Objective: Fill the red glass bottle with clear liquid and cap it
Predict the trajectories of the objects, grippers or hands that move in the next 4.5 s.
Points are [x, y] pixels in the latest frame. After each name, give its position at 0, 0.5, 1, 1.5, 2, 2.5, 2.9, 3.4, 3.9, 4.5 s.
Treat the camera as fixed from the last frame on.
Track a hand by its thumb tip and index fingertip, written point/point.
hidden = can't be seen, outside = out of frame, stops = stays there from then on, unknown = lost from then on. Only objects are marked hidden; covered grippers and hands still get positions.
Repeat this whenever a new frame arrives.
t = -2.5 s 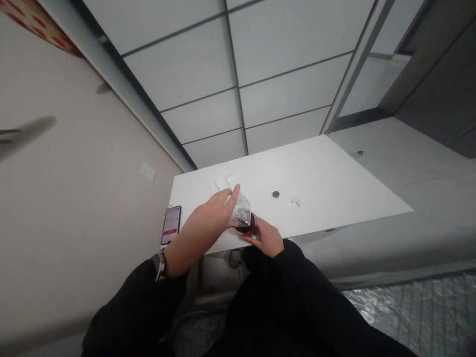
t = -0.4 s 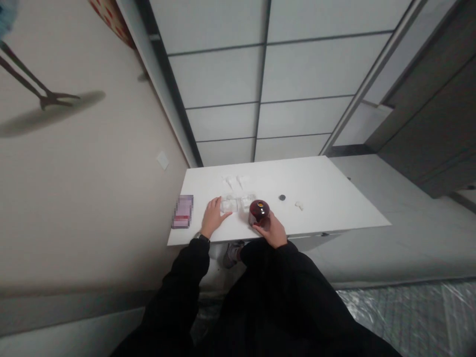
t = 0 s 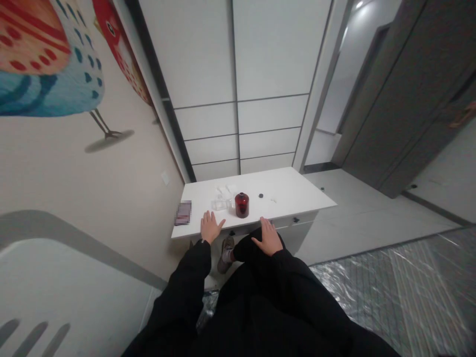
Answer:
clear square glass bottle: [231, 203] [231, 203] [231, 203] [231, 203] [231, 203] [245, 205] [250, 205] [258, 198] [257, 197] [255, 195]
left hand: [223, 220]/[212, 212] [224, 236]/[215, 222] [217, 237]/[215, 226] [215, 238]/[217, 231] [242, 214]/[233, 203] [244, 216]/[232, 203] [242, 216]/[231, 202] [245, 216]/[236, 201] [247, 214]/[237, 200] [247, 213]/[237, 199]
right hand: [254, 237]/[259, 218] [270, 257]/[274, 236] [304, 254]/[311, 235] [255, 193]/[251, 189] [242, 201]/[236, 193] [247, 206]/[246, 194] [249, 204]/[252, 194] [255, 199]/[253, 186] [254, 198]/[249, 185] [251, 199]/[246, 184]

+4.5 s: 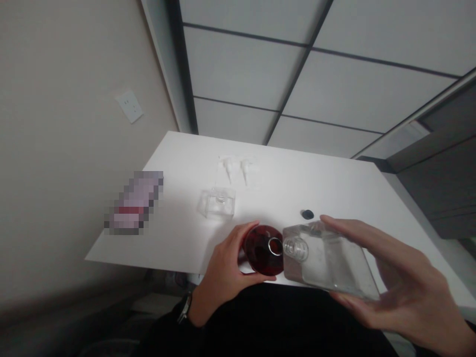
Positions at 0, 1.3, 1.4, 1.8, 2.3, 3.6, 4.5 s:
clear square glass bottle: [328, 260] [341, 263] [342, 263] [347, 263] [354, 265] [341, 262] [331, 259]
right hand: [322, 283]/[324, 226] [342, 278]/[331, 225] [341, 280]/[330, 224] [345, 287]/[331, 223] [350, 282]/[334, 219] [336, 281]/[317, 219] [327, 278]/[305, 223]

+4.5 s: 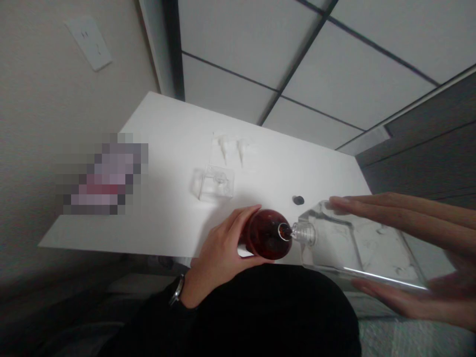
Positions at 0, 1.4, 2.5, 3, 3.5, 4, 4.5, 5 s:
red glass bottle: [268, 234] [267, 233] [268, 233] [267, 232] [267, 231] [259, 229] [256, 222] [256, 222]
clear square glass bottle: [357, 245] [353, 247] [362, 254] [355, 249] [349, 250] [361, 270] [338, 240] [363, 257]
left hand: [271, 258]/[261, 208] [273, 259]/[261, 208] [272, 259]/[261, 207] [273, 260]/[262, 207] [272, 258]/[261, 208] [267, 251]/[256, 204] [261, 246]/[250, 199] [262, 246]/[252, 199]
right hand: [351, 264]/[332, 208] [350, 262]/[323, 202] [340, 271]/[309, 206] [327, 257]/[299, 206] [316, 253]/[297, 200] [310, 263]/[292, 202] [266, 237]/[271, 189] [283, 275]/[295, 211]

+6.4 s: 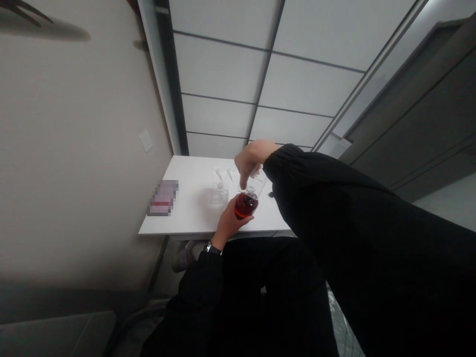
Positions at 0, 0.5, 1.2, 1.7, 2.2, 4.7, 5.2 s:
red glass bottle: [245, 205] [246, 205] [246, 207] [251, 215] [246, 212] [264, 189] [266, 186]
clear square glass bottle: [257, 183] [262, 183] [254, 182] [239, 191] [237, 195] stops
small black bottle cap: [271, 194] [271, 194] [271, 194] [271, 194] [271, 194] [271, 178] [270, 179]
left hand: [252, 217]/[241, 195] [252, 218]/[242, 195] [251, 219]/[240, 196] [248, 227]/[243, 204] [251, 223]/[241, 200] [267, 201]/[259, 186] unknown
right hand: [238, 194]/[249, 181] [247, 194]/[251, 183] [256, 185]/[253, 172] [241, 195]/[240, 183] [246, 193]/[245, 176] [272, 176]/[267, 176] [273, 177]/[267, 174]

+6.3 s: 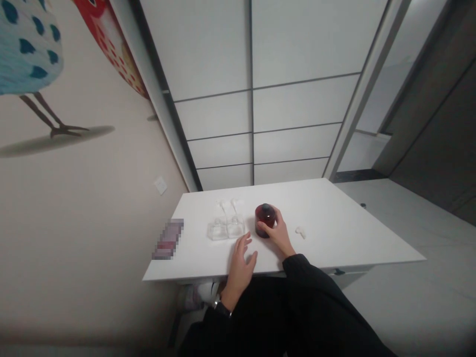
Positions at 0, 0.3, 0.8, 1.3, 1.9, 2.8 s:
small black bottle cap: [267, 208] [267, 208] [267, 208] hidden hidden [264, 188]
left hand: [252, 252]/[248, 235] [217, 229]/[209, 218] [240, 233]/[237, 216] [261, 211]/[276, 206] [274, 207]/[262, 209] [267, 195]/[268, 190]
right hand: [259, 222]/[268, 207] [260, 217]/[268, 203] [261, 206]/[264, 205] [261, 213]/[262, 205] [260, 218]/[263, 206] [261, 218]/[265, 206]

